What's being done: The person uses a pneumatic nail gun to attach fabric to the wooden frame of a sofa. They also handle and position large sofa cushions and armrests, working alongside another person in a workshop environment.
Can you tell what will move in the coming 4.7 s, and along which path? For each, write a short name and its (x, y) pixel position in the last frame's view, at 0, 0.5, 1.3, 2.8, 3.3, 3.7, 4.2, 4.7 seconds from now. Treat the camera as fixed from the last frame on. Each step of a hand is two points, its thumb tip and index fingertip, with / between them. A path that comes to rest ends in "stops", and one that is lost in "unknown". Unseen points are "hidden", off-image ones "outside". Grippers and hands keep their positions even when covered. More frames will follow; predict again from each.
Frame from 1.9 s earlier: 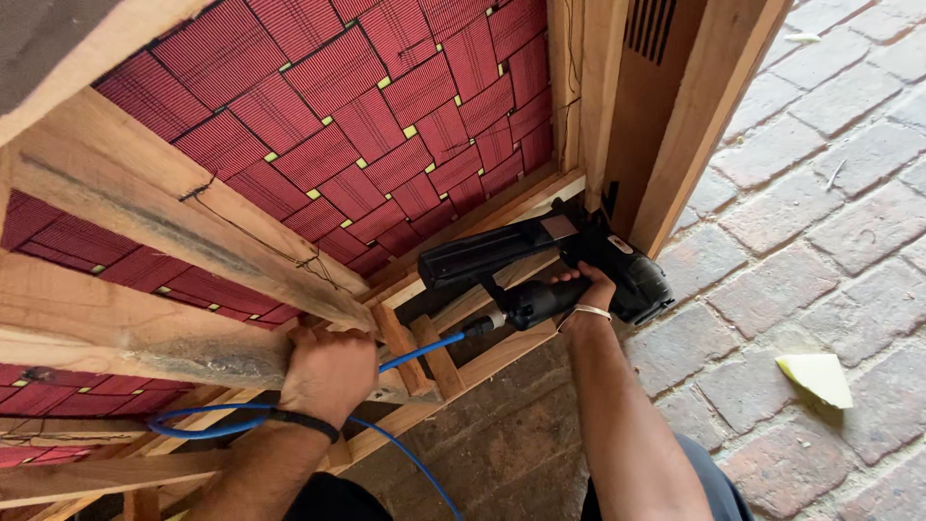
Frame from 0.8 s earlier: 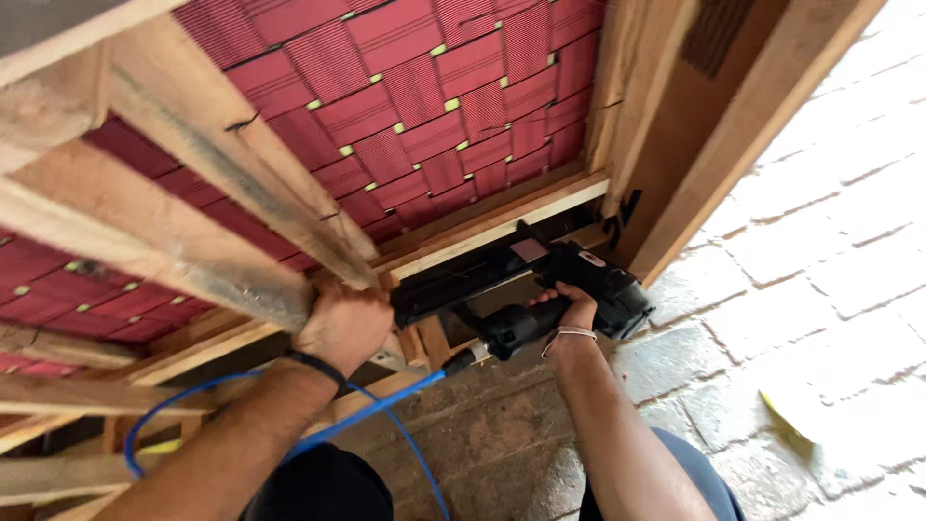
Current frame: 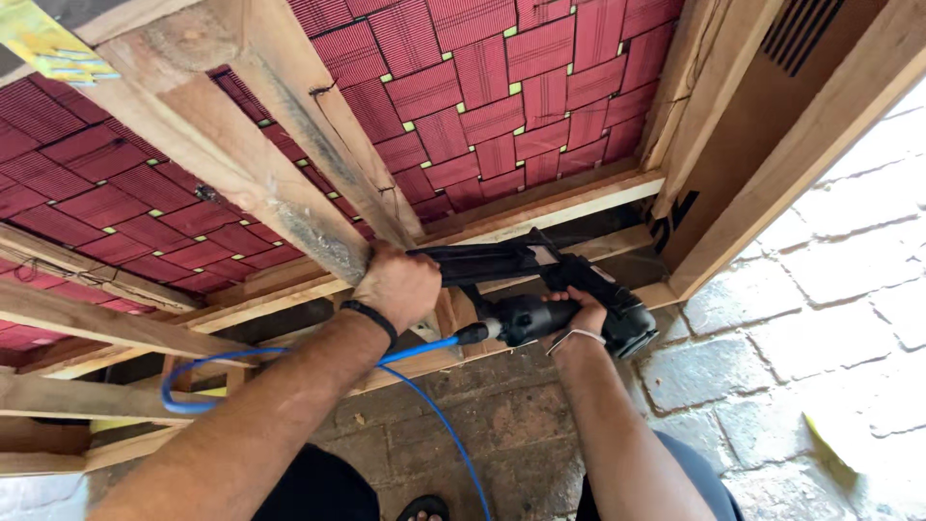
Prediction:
black pneumatic nail gun with blue hose: (567, 285) (558, 284) (572, 445) (330, 352) (317, 355) (300, 361) (313, 364) (312, 364)
left hand: (426, 279)/(419, 276) (451, 301)/(439, 298) (390, 441)/(387, 437) outside (115, 431)/(126, 416) (91, 448)/(106, 429) (95, 457)/(112, 435) (120, 444)/(109, 397)
right hand: (570, 289)/(571, 295) (557, 285)/(549, 287) (568, 472)/(561, 478) (324, 348)/(323, 356) (316, 355)/(313, 363) (302, 361)/(297, 371) (309, 363)/(308, 371) (311, 368)/(310, 374)

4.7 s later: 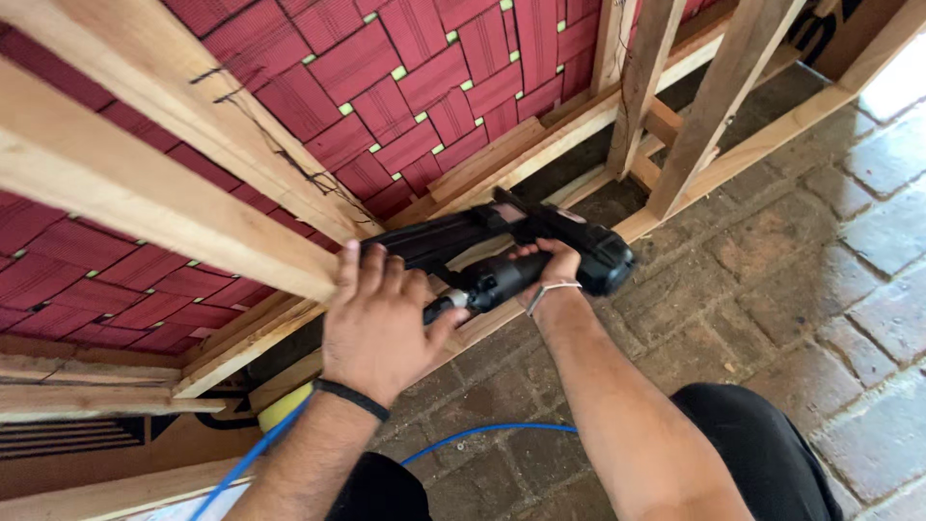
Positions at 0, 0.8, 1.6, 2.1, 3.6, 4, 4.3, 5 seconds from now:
black pneumatic nail gun with blue hose: (538, 236) (636, 232) (654, 218) (649, 213) (613, 164) (598, 178) (585, 191) (584, 233)
left hand: (454, 313)/(403, 281) (463, 335)/(426, 265) (531, 384)/(527, 371) (571, 272)/(562, 232) (391, 384)/(378, 367) (389, 379)/(387, 364) (455, 348)/(486, 357) (517, 343)/(506, 333)
right hand: (539, 241)/(539, 247) (629, 246)/(629, 255) (664, 245)/(650, 247) (653, 245)/(618, 237) (594, 213)/(579, 196) (564, 233)/(568, 198) (567, 243)/(568, 221) (573, 273)/(570, 273)

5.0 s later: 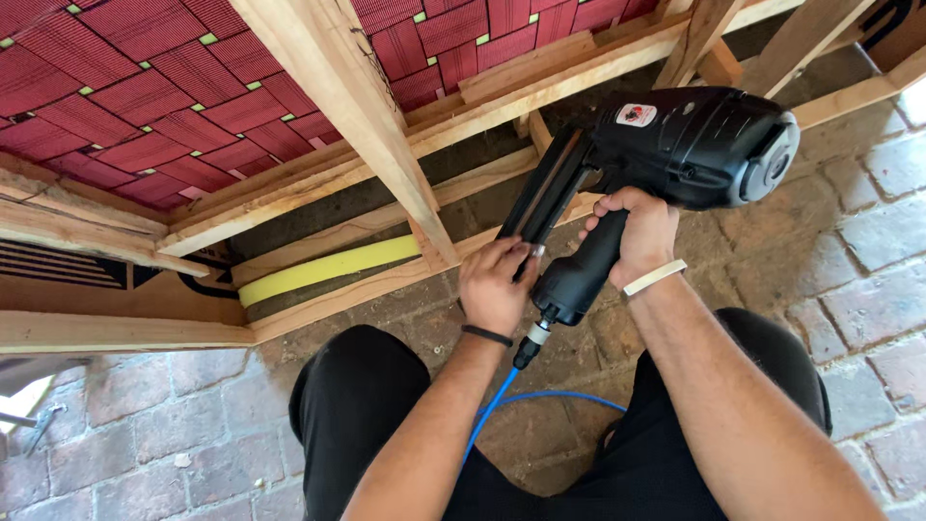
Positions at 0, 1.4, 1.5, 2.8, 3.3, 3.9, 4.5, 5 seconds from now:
black pneumatic nail gun with blue hose: (634, 159) (623, 170) (620, 169) (602, 185) (603, 241) (510, 511) (297, 347) (295, 320)
left hand: (535, 260)/(527, 249) (497, 234)/(506, 231) (458, 229)/(464, 222) (525, 198)/(529, 191) (480, 298)/(462, 299) (293, 430)/(279, 420) (51, 372)/(41, 363) (66, 373)/(48, 365)
right hand: (612, 199)/(607, 199) (608, 201)/(604, 205) (608, 200)/(606, 204) (606, 210)/(604, 213) (592, 260)/(589, 264) outside (299, 343)/(293, 349) (303, 314)/(292, 325)

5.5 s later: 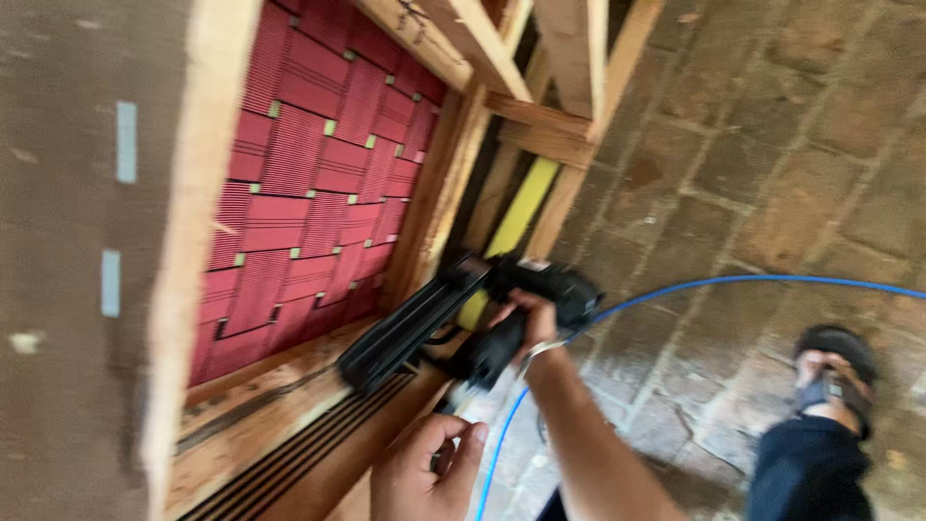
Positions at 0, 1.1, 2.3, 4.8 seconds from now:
black pneumatic nail gun with blue hose: (506, 294) (701, 290) (390, 291) (654, 109)
left hand: (486, 431)/(471, 435) outside outside (245, 438)/(238, 446)
right hand: (509, 283)/(506, 302) (665, 311)/(660, 304) (366, 323)/(359, 319) (608, 129)/(607, 115)

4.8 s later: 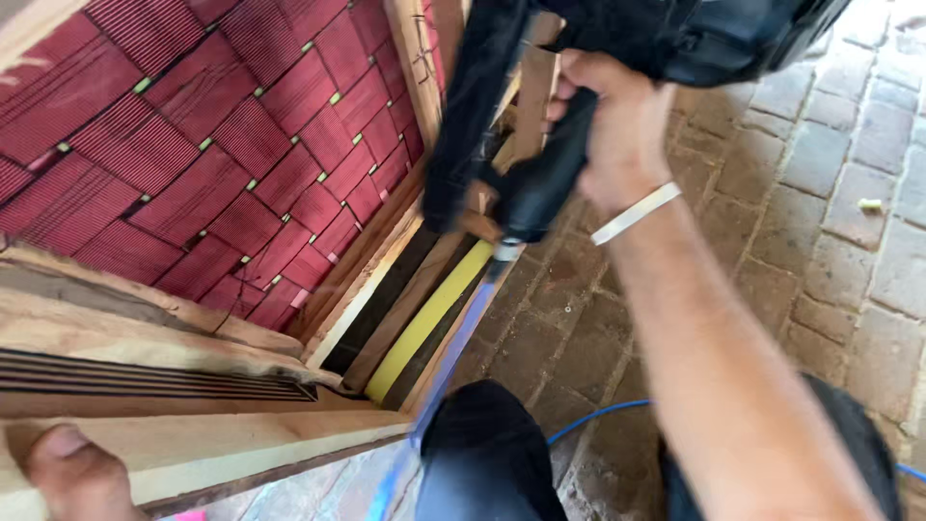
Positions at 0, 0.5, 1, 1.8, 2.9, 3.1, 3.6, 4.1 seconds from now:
black pneumatic nail gun with blue hose: (600, 51) (676, 42) (698, 9) (667, 14) (646, 14) (683, 4) outside outside
left hand: (94, 366)/(72, 381) (295, 285)/(262, 298) unknown
right hand: (574, 59)/(572, 59) (673, 83)/(671, 60) (666, 47)/(672, 40) (650, 68)/(657, 64) (625, 73)/(631, 64) (657, 51)/(664, 35) (708, 47)/(731, 18) outside

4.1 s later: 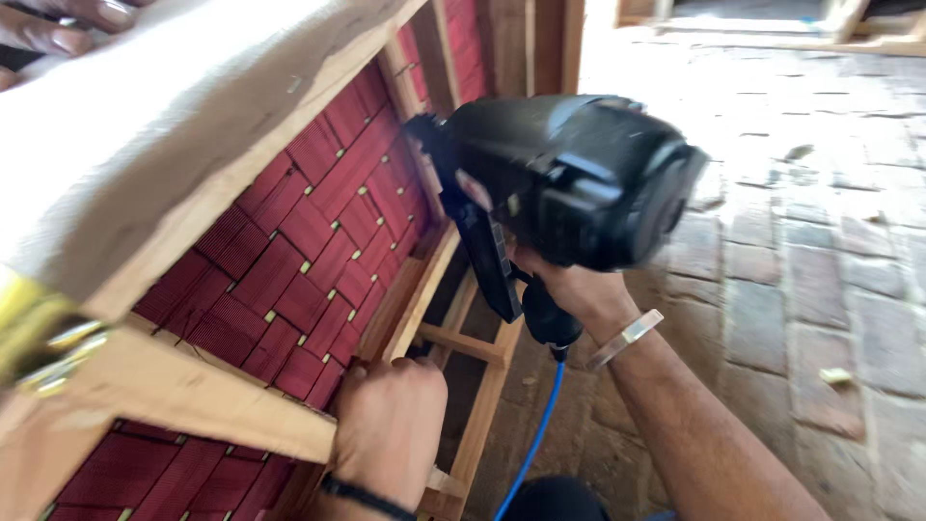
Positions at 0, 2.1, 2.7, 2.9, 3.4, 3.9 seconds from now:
black pneumatic nail gun with blue hose: (528, 188) (376, 256) (610, 105) (647, 116) (709, 139) (742, 48)
left hand: (416, 383)/(414, 391) (374, 382)/(360, 403) (314, 360)/(305, 403) (257, 400)/(247, 438) (524, 91)/(484, 90) (487, 91)/(435, 90)
right hand: (513, 255)/(511, 232) (374, 207)/(384, 218) (592, 140)/(589, 135) (628, 147)/(625, 140) (698, 168)/(699, 162) (734, 66)/(745, 46)

